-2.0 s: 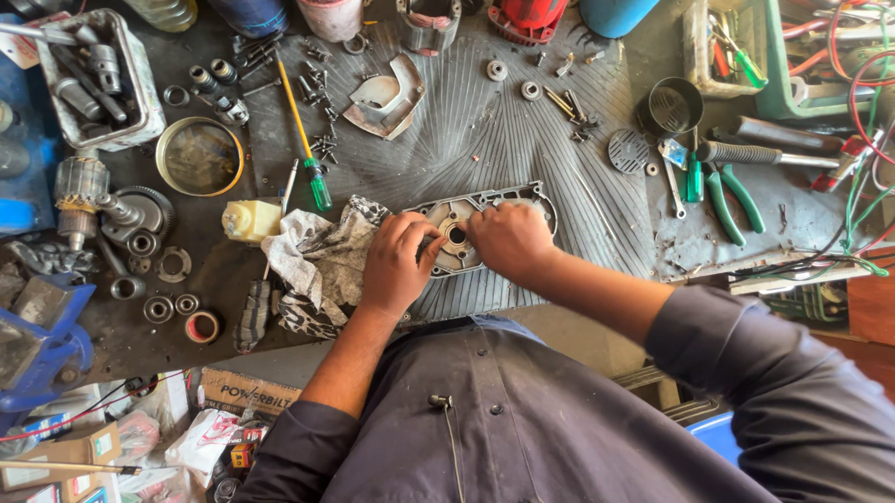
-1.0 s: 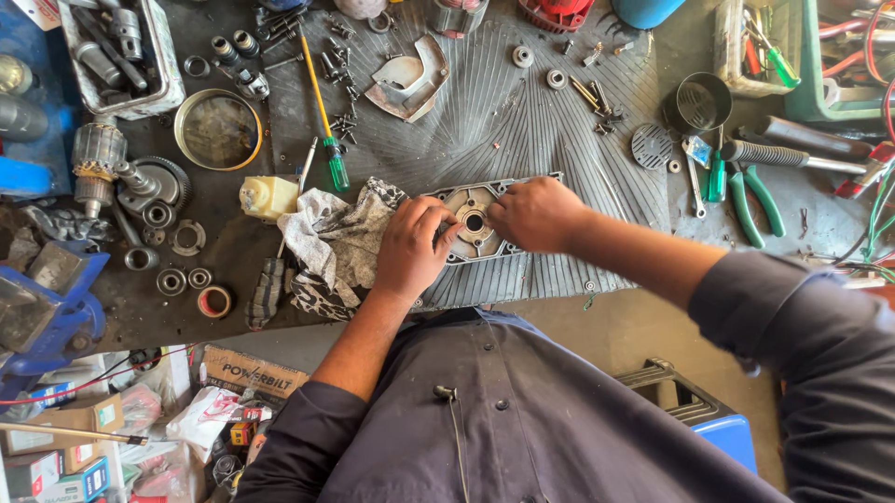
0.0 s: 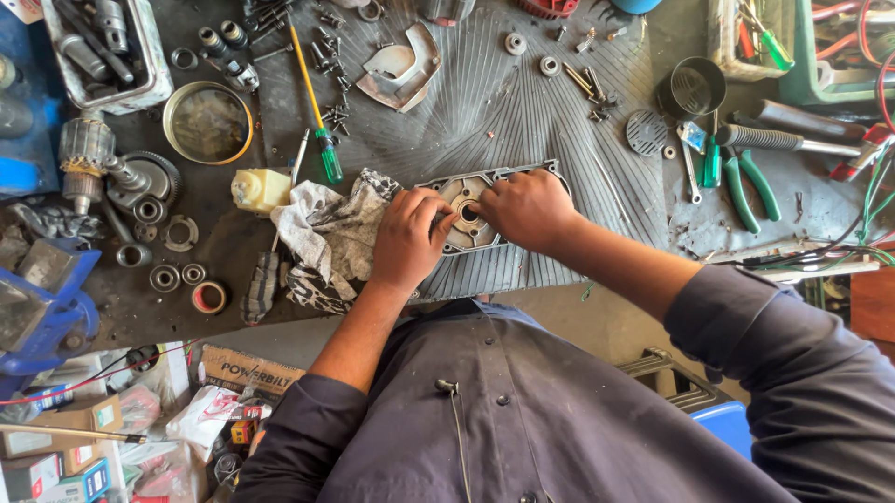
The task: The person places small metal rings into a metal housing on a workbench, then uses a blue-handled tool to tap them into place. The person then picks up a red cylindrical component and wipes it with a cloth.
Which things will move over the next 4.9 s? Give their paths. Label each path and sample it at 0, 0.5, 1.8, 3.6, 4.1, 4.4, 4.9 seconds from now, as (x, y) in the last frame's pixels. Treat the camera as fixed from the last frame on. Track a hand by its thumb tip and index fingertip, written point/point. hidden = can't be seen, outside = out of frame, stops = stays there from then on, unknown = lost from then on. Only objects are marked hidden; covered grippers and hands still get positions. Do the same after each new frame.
left hand: (457, 216)/(444, 211) (457, 218)/(442, 217) (446, 219)/(438, 213) (438, 208)/(427, 211) (440, 206)/(430, 207) (440, 209)/(428, 210) (468, 211)/(467, 200)
right hand: (476, 212)/(500, 209) (498, 218)/(495, 209) (615, 173)/(630, 183) outside unknown

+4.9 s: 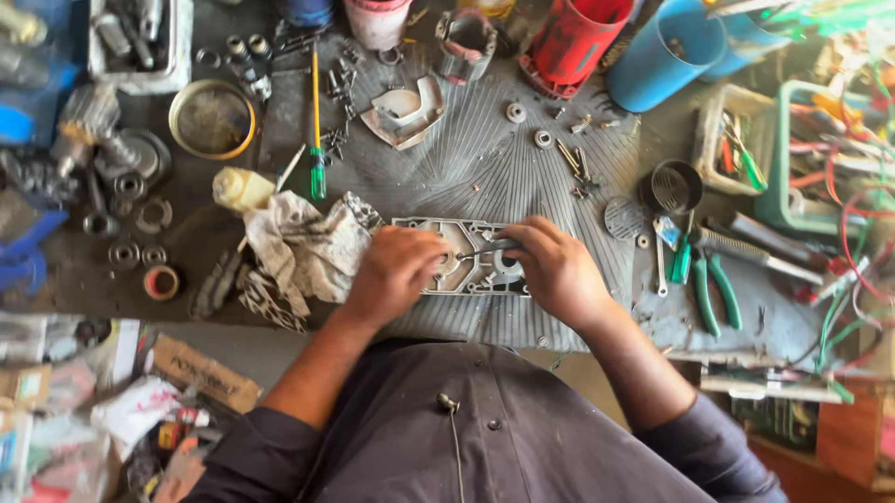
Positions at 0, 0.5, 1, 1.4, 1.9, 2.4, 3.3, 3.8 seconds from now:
gray cast metal housing: (464, 257) (470, 266) (464, 262) (461, 259) (479, 270) (459, 265) stops
blue-handled tool: (496, 246) (477, 245) hidden hidden hidden hidden (478, 256) (486, 255)
left hand: (439, 257)/(440, 247) (469, 256)/(472, 245) (449, 302)/(455, 217) (449, 299)/(454, 217) (458, 305)/(462, 223) (460, 301)/(452, 218) (449, 297)/(445, 211) (449, 299)/(442, 211)
right hand: (518, 250)/(509, 231) (496, 260)/(476, 231) (486, 267)/(498, 249) (475, 246)/(500, 243) (511, 260)/(489, 239) (473, 249)/(496, 277) (484, 265)/(521, 248) (458, 272)/(498, 244)

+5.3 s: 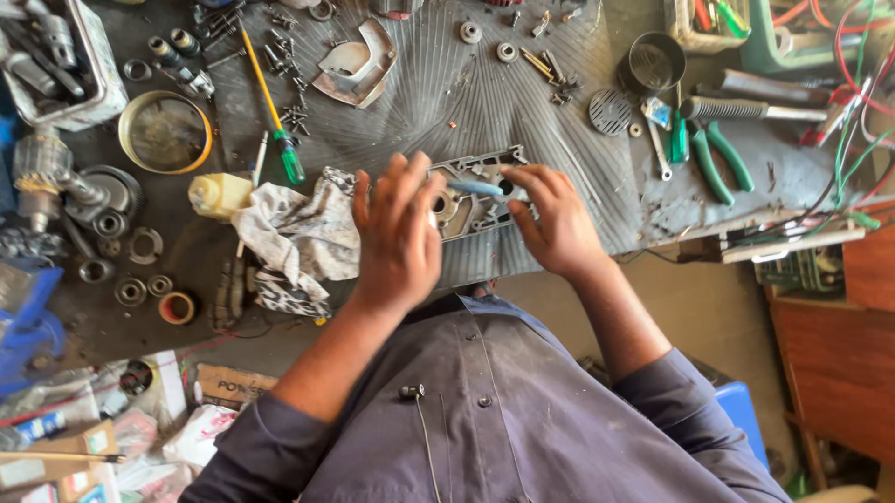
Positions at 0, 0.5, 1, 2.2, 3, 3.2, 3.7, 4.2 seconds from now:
gray cast metal housing: (461, 200) (448, 201) (437, 187) (457, 206) (457, 194) stops
blue-handled tool: (473, 187) hidden hidden (473, 166) (414, 176) (394, 187) (392, 182) (447, 176)
left hand: (439, 219)/(442, 175) (524, 174)/(502, 188) (499, 184)/(474, 188) (479, 189)/(458, 167) (423, 179)/(408, 160) (403, 188)/(388, 172) (402, 186)/(386, 169) (474, 190)/(438, 168)
right hand: (502, 207)/(501, 165) (468, 210)/(463, 146) (458, 232)/(454, 155) (457, 245)/(465, 148) (453, 245)/(463, 142) (453, 246)/(464, 144) (454, 247)/(465, 144) (455, 239)/(463, 144)

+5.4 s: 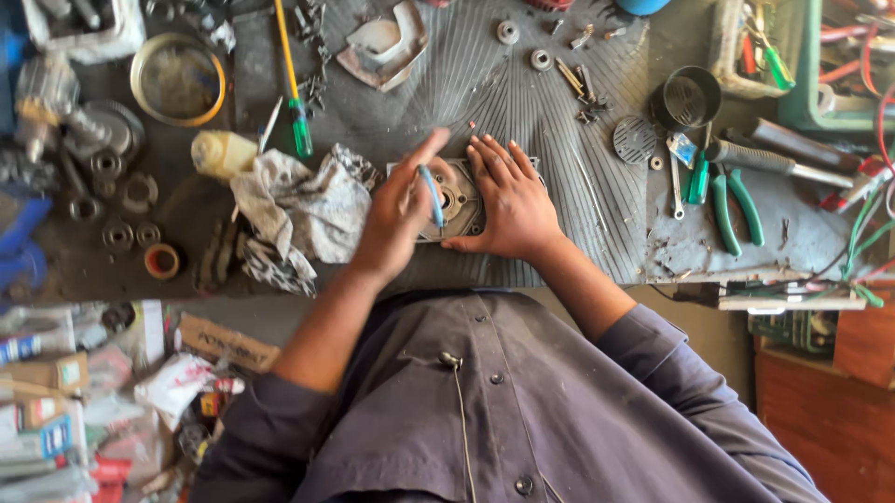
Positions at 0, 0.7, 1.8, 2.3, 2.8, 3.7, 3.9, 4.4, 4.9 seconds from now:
blue-handled tool: (432, 196) (423, 186) (425, 204) (436, 210) (419, 134) (417, 139) (422, 144) (433, 153) (462, 138)
left hand: (433, 188)/(437, 133) (445, 205)/(437, 194) (399, 221)/(420, 215) (410, 224)/(421, 219) (431, 158)/(438, 160) (438, 153)/(445, 155) (425, 114)/(430, 119) (399, 107)/(408, 123) (481, 156)/(456, 141)

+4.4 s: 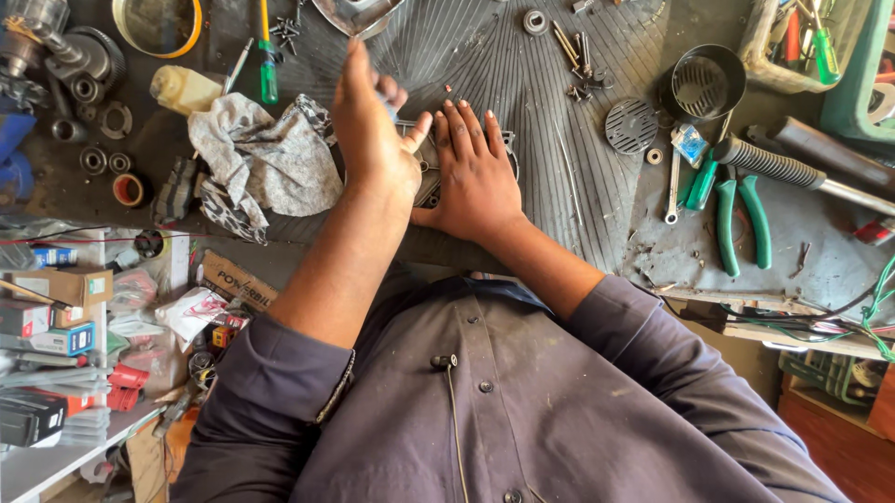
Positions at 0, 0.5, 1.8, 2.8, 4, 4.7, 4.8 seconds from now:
blue-handled tool: (390, 110) (408, 94) (384, 106) hidden (377, 129) (340, 151) (338, 153)
left hand: (350, 54)/(366, 75) (427, 118)/(400, 97) (402, 117)/(412, 95) (435, 108)/(426, 110) (386, 148)/(393, 118) (346, 160)/(352, 133) (344, 164)/(349, 138)

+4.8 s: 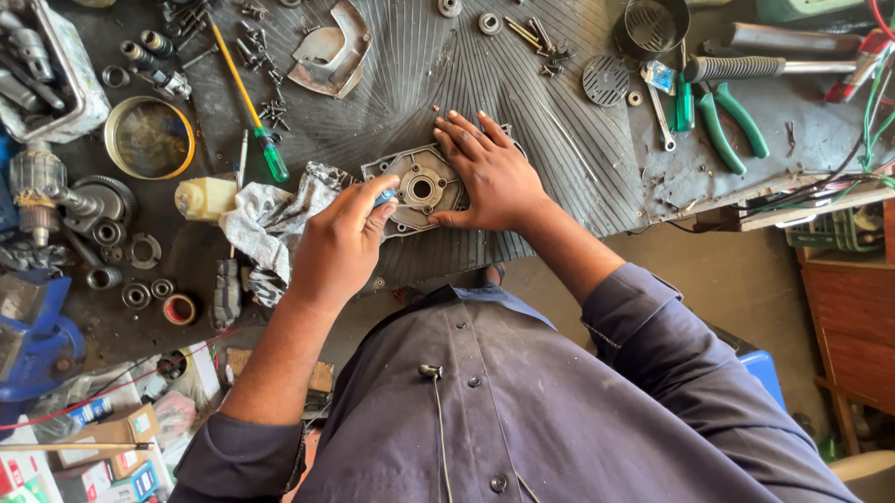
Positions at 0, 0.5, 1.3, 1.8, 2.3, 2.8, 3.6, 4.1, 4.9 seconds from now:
blue-handled tool: (385, 196) (403, 193) (424, 208) (432, 204) (427, 206) (444, 204) (471, 201) hidden hidden
left hand: (393, 203)/(390, 179) (407, 206)/(408, 169) (451, 205)/(437, 173) (412, 189)/(429, 151) (405, 193)/(424, 180) (477, 234)/(470, 203) (437, 224)/(441, 209) (434, 226)/(373, 156) (429, 232)/(363, 150)
right hand: (432, 224)/(443, 129) (432, 221)/(445, 127) (443, 211)/(439, 130) (438, 211)/(440, 124) (442, 212)/(444, 124) (449, 200)/(443, 119) (469, 228)/(459, 192) (498, 215)/(464, 196) (426, 211)/(390, 177)

